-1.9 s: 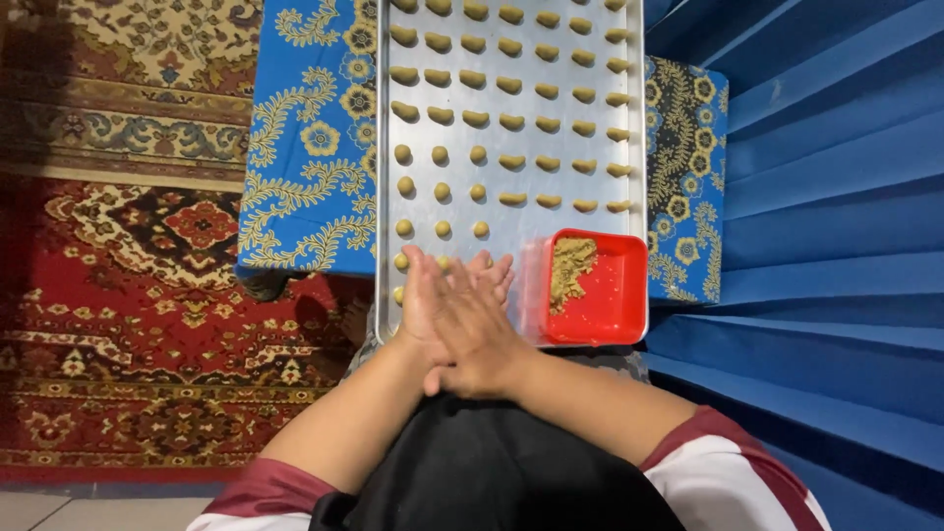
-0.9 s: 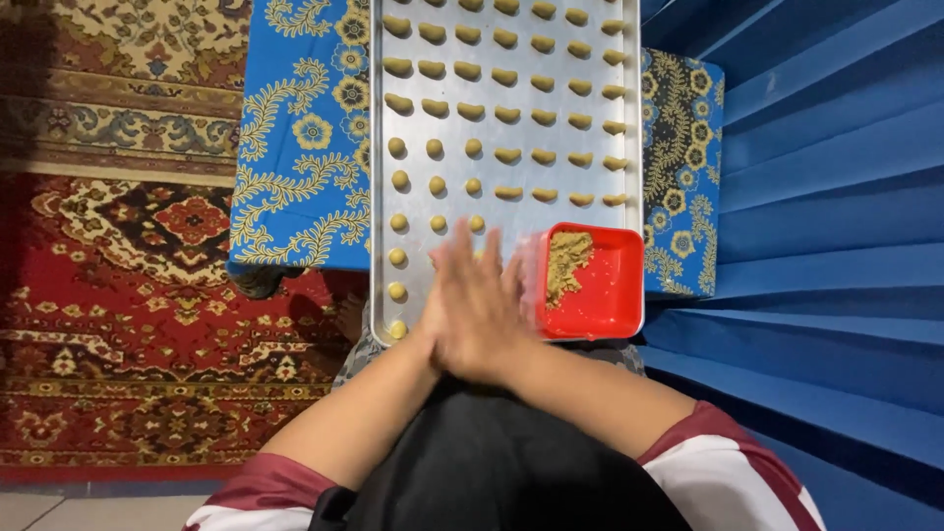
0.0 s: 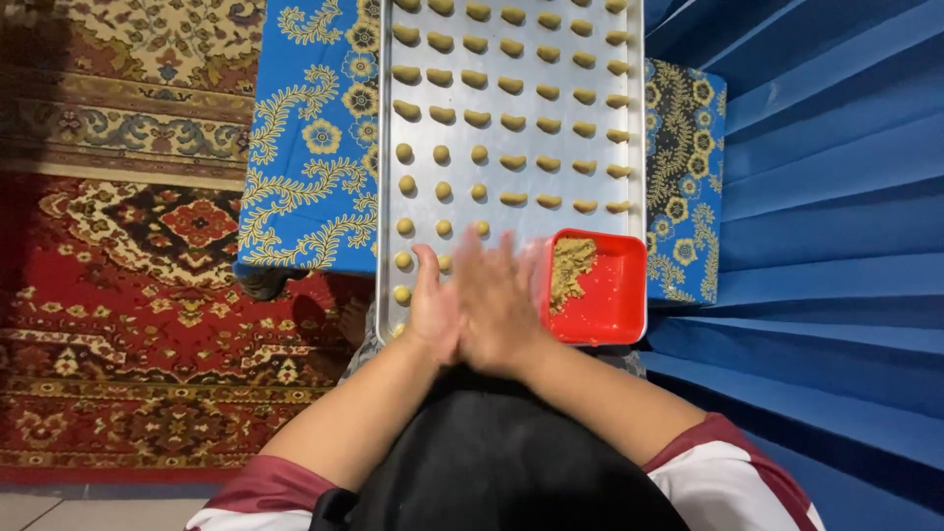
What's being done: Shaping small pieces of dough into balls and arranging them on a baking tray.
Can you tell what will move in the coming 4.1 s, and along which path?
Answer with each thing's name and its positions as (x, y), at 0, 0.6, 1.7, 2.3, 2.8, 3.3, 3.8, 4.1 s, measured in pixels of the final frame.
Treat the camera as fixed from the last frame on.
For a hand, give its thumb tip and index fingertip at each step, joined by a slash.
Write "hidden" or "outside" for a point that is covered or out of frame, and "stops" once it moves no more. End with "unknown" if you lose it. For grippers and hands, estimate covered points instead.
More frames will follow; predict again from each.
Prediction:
left hand: (417, 237)/(505, 242) (434, 248)/(523, 256) (433, 245)/(528, 253) (426, 243)/(523, 261) (421, 248)/(520, 263) (434, 229)/(504, 218) (426, 238)/(519, 246) (426, 238)/(506, 240)
right hand: (457, 315)/(456, 254) (433, 321)/(454, 235) (431, 330)/(457, 234) (466, 295)/(488, 229) (450, 296)/(467, 221) (422, 377)/(437, 268) (455, 299)/(497, 218) (433, 361)/(448, 261)

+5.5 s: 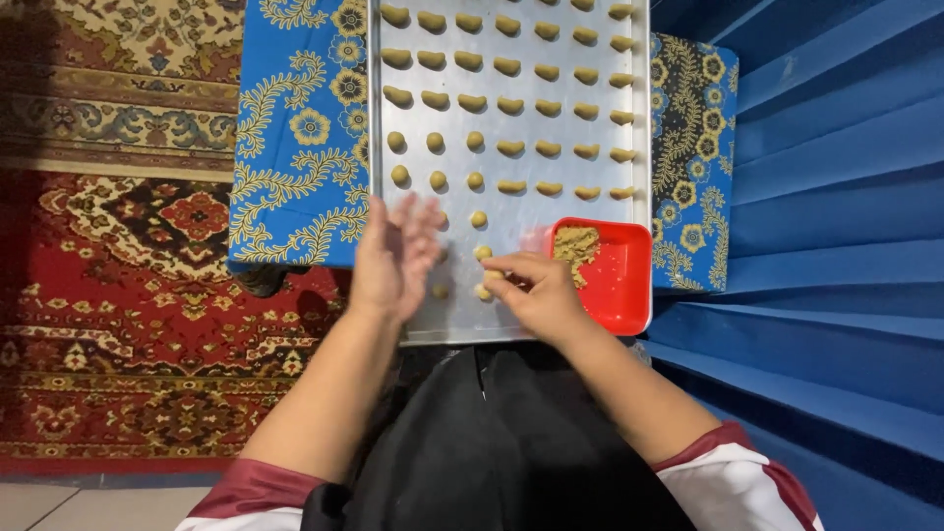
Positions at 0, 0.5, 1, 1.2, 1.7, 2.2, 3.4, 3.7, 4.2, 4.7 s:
small dough ball: (491, 276) (481, 300) (447, 322) (444, 323) stops
left hand: (369, 194)/(416, 193) (336, 198)/(356, 197) (326, 194)/(344, 193) (324, 194)/(343, 193) (328, 194)/(347, 192) (405, 200)/(418, 195) (559, 320)/(536, 263) stops
right hand: (484, 282)/(485, 261) (476, 313)/(477, 287) (442, 330)/(443, 311) (442, 330)/(440, 313) (443, 329)/(435, 318) (565, 281)/(564, 272) (567, 300)/(589, 231) (568, 294)/(586, 243) (572, 283)/(571, 274) (583, 284)/(584, 265)

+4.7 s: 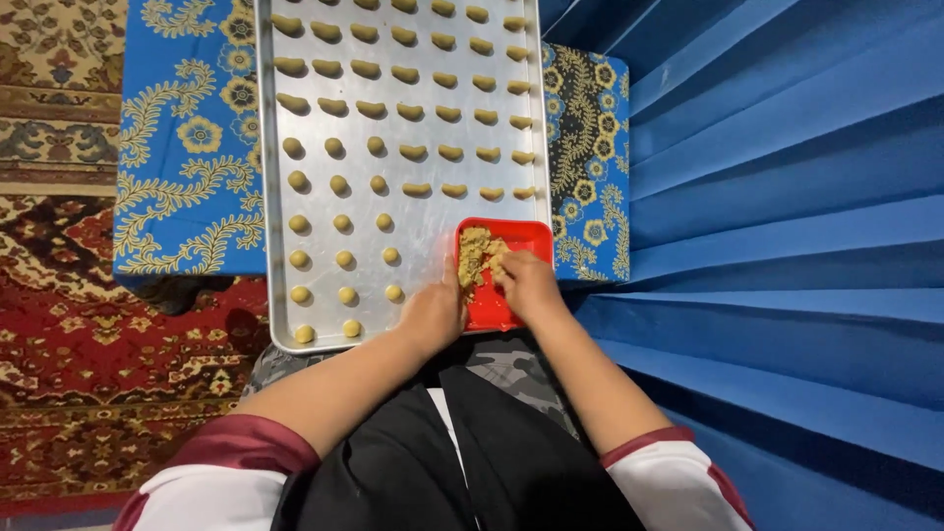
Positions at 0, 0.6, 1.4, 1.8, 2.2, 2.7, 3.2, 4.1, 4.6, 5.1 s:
right hand: (498, 280)/(499, 262) (510, 263)/(500, 243) (521, 269)/(514, 241) (510, 288)/(505, 279) (508, 252)/(510, 243) (491, 284)/(506, 243) (519, 270)/(510, 243) (505, 271)/(510, 256) (490, 274)/(493, 257) (509, 296)/(518, 273)

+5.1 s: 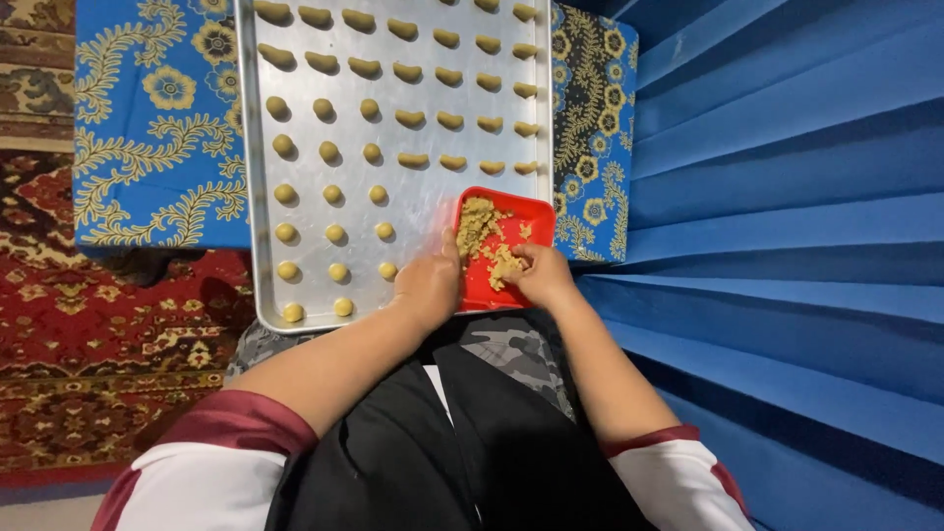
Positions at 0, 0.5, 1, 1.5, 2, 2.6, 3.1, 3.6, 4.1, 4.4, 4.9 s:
right hand: (505, 276)/(514, 252) (494, 248)/(503, 249) (468, 259)/(491, 215) (495, 230)/(490, 221) (515, 273)/(500, 261) (510, 250)/(504, 247) (503, 258)/(489, 251) (500, 281)/(502, 257) (496, 257)/(497, 252) (504, 294)/(507, 257) (500, 256)/(499, 253)

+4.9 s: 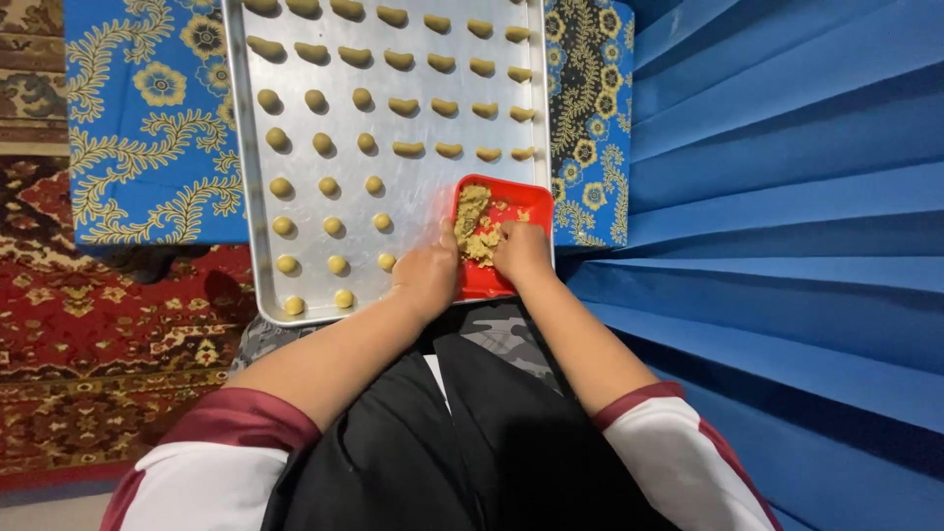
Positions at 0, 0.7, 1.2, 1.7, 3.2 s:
right hand: (501, 245)/(500, 243) (507, 215)/(497, 204) (459, 271)/(494, 203) (481, 238)/(478, 237) (473, 243)/(501, 214)

